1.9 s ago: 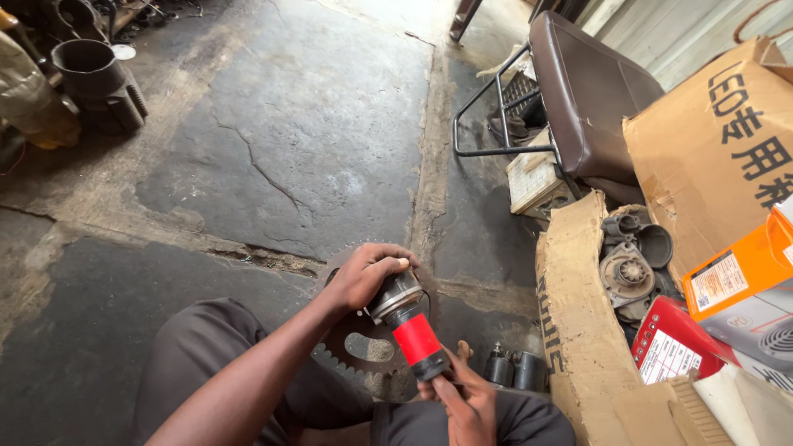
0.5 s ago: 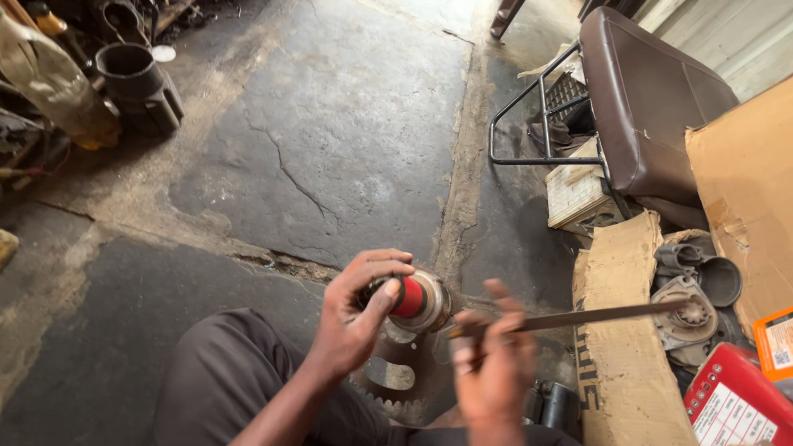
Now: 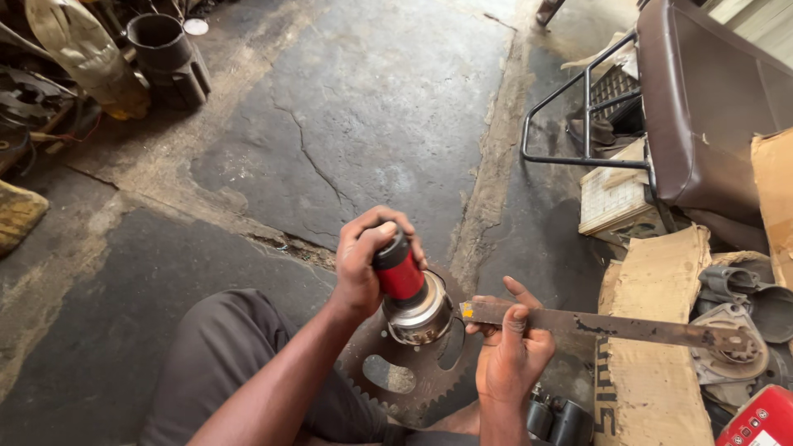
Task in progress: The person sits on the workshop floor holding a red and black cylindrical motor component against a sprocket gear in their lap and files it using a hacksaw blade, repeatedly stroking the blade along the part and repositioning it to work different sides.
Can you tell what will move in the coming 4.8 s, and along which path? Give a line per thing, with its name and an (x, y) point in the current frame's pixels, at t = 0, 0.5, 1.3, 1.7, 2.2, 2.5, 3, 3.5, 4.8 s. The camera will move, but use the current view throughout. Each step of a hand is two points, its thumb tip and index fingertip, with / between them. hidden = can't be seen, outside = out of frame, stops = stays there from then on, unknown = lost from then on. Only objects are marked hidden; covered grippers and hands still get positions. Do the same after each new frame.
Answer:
red and black cylindrical motor component: (404, 282) (426, 303) (417, 307) (417, 308) (419, 309) (419, 305) (425, 305) stops
rusty hacksaw blade: (601, 326) (593, 320) (612, 356) (616, 346) (599, 360) (584, 390) (539, 397) (525, 410) (503, 412)
left hand: (389, 230)/(409, 232) (456, 264)/(464, 272) (427, 263)/(450, 280) (419, 264)/(442, 280) (421, 264)/(439, 281) (423, 268)/(445, 280) (434, 265)/(455, 283) (425, 264)/(451, 288) (422, 268)/(452, 288)
right hand: (523, 305)/(510, 280) (509, 309)/(493, 312) (484, 338)/(482, 336) (474, 334)/(474, 338) (474, 339)/(470, 343) (468, 343)/(476, 327) (482, 349)/(473, 343) (472, 364)/(462, 376) (474, 360)/(459, 382)

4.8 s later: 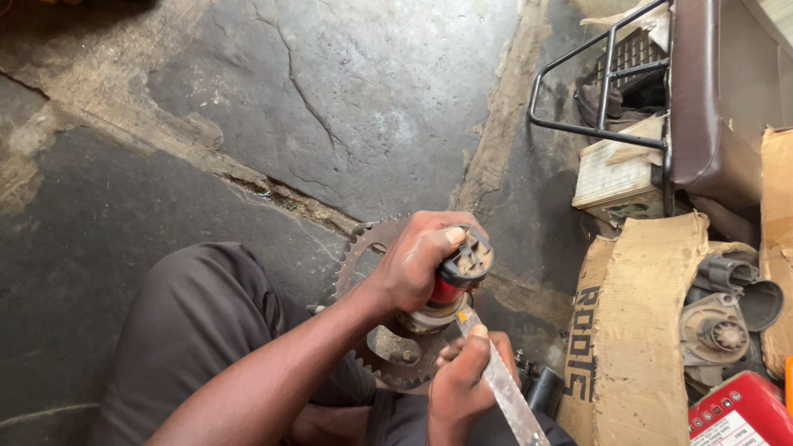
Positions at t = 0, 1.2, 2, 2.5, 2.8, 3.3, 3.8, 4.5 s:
rusty hacksaw blade: (506, 387) (501, 394) (497, 404) (488, 410) (485, 410) (481, 416) (502, 412) (519, 404)
right hand: (479, 333)/(459, 354) (474, 334)/(455, 353) (480, 332)/(463, 348) (472, 336)/(452, 349) (469, 337)/(448, 345) (460, 339)/(442, 353) (480, 346)/(464, 357) (474, 353)/(477, 330)

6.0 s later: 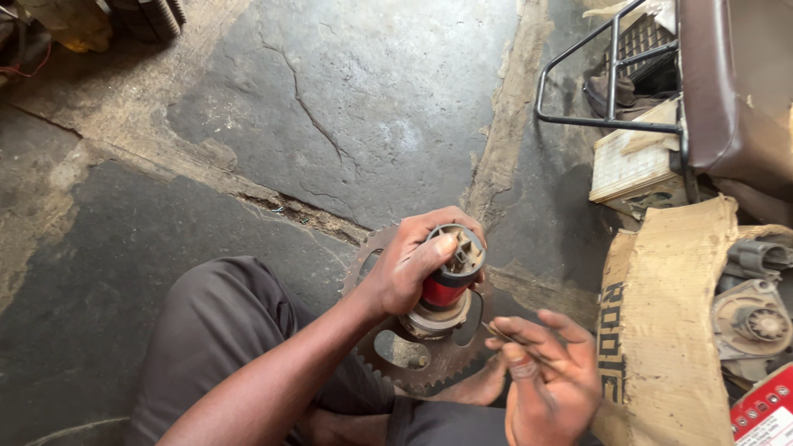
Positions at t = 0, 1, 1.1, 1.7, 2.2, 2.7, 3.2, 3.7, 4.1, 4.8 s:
rusty hacksaw blade: (545, 362) (624, 341) (624, 340) (628, 337) (630, 338) stops
left hand: (451, 240)/(477, 251) (460, 249)/(468, 265) (460, 250)/(468, 266) (466, 254)/(470, 270) (466, 252)/(469, 268) (466, 252)/(471, 267) (461, 253)/(471, 266) (464, 254)/(471, 269) (462, 253)/(469, 270) (458, 253)/(466, 271)
right hand: (515, 342)/(544, 317) (514, 323)/(523, 325) (512, 324)/(524, 324) (514, 323)/(532, 322) (514, 323)/(531, 320) (515, 327)/(530, 323) (512, 321)/(535, 320) (507, 323)/(534, 320) (506, 324)/(527, 324) (507, 320)/(540, 317)

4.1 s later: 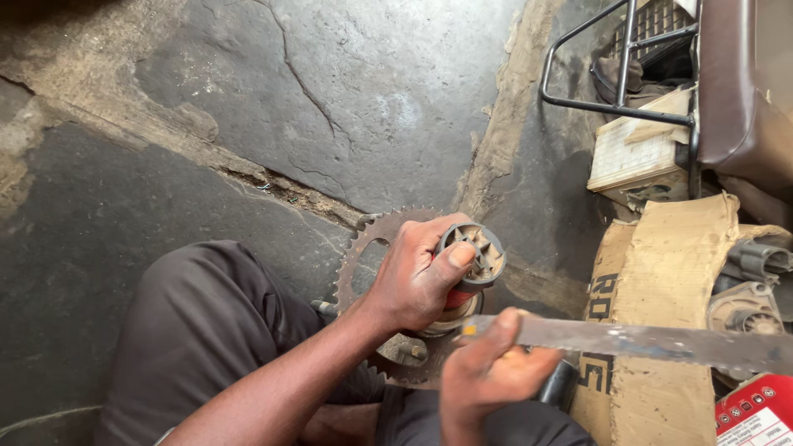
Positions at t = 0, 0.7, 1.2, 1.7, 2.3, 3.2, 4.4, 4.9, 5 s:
rusty hacksaw blade: (634, 341) (635, 344) (630, 346) (628, 343) (624, 348) (650, 359) (641, 351) (637, 361) (626, 379)
right hand: (505, 317)/(525, 317) (507, 313)/(539, 310) (505, 319)/(535, 311) (498, 317)/(526, 312) (496, 318)/(528, 315) (551, 335)/(555, 327) (500, 320)/(548, 313) (500, 322)/(551, 319) (499, 325)/(551, 322)

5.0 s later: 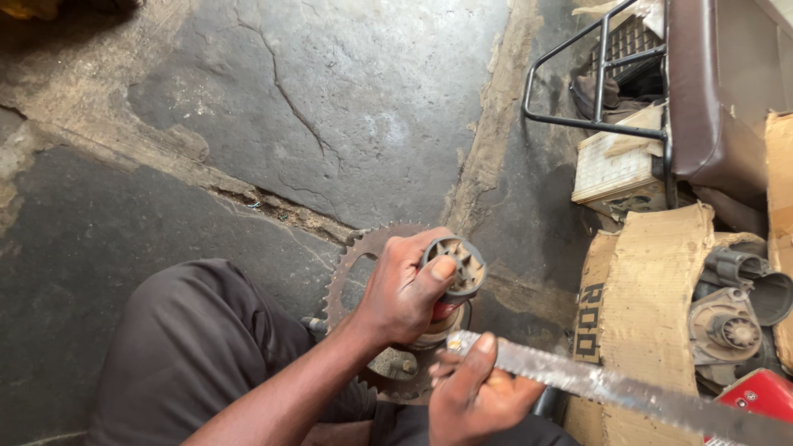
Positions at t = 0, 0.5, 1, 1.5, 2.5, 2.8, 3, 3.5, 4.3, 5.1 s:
rusty hacksaw blade: (613, 388) (619, 380) (620, 367) (618, 368) (615, 392) (615, 378) (615, 381) (617, 380) (613, 373) (616, 401)
left hand: (452, 259)/(453, 277) (453, 261)/(451, 275) (453, 259)/(455, 274) (452, 262)/(455, 277) (451, 265)/(449, 277) (448, 263)/(449, 276) (449, 264)/(450, 278) (445, 264)/(450, 276) (440, 289)/(449, 263) (451, 304)/(449, 264)
right hand: (488, 338)/(539, 333) (491, 335)/(540, 331) (486, 336)/(524, 334) (489, 334)/(531, 327) (483, 343)/(540, 338) (486, 340)/(523, 334) (486, 342)/(532, 334) (484, 339)/(523, 333) (478, 339)/(530, 330) (484, 347)/(533, 344)

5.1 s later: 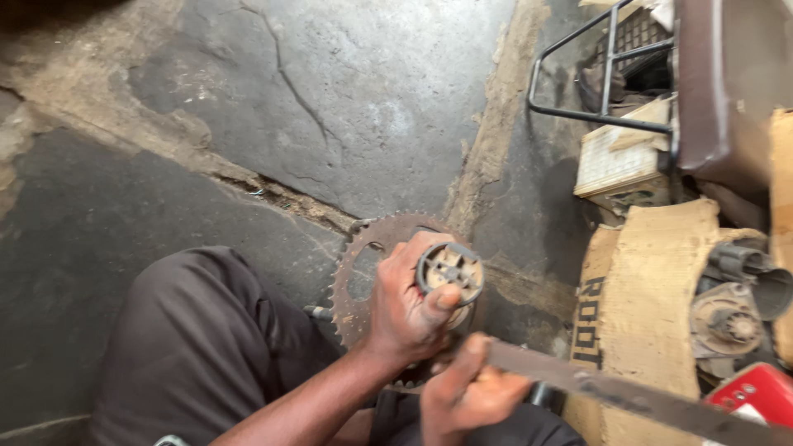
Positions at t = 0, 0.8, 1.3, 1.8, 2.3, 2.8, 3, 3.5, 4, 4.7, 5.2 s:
red and black cylindrical motor component: (445, 285) (445, 288) (443, 281) (438, 294) (447, 293) (435, 302) (427, 295) (418, 276) (426, 279) (436, 283) (442, 283)
rusty hacksaw blade: (617, 391) (624, 381) (626, 384) (618, 393) (649, 350) (619, 371) (622, 366) (611, 350) (598, 334) (601, 244) (599, 297)
rusty sprocket gear: (406, 301) (407, 302) (403, 311) (403, 303) (408, 302) (406, 299) (409, 299) (410, 309) (401, 327) (401, 307) (398, 305)
left hand: (458, 294)/(454, 254) (462, 300)/(451, 254) (470, 308)/(470, 260) (470, 316)/(459, 277) (476, 316)/(467, 275) (464, 331)/(458, 274) (455, 314)/(441, 246) (472, 265)/(433, 231) (451, 294)/(473, 262) (478, 254)/(467, 254) (483, 267)/(468, 263)
right hand: (487, 337)/(535, 335) (494, 333)/(537, 329) (484, 329)/(524, 323) (494, 332)/(542, 328) (510, 314)/(548, 312) (552, 348)/(555, 339) (535, 341)/(534, 340) (517, 325)/(519, 321) (497, 322)/(500, 313) (488, 285)/(489, 281) (492, 306)/(499, 302)

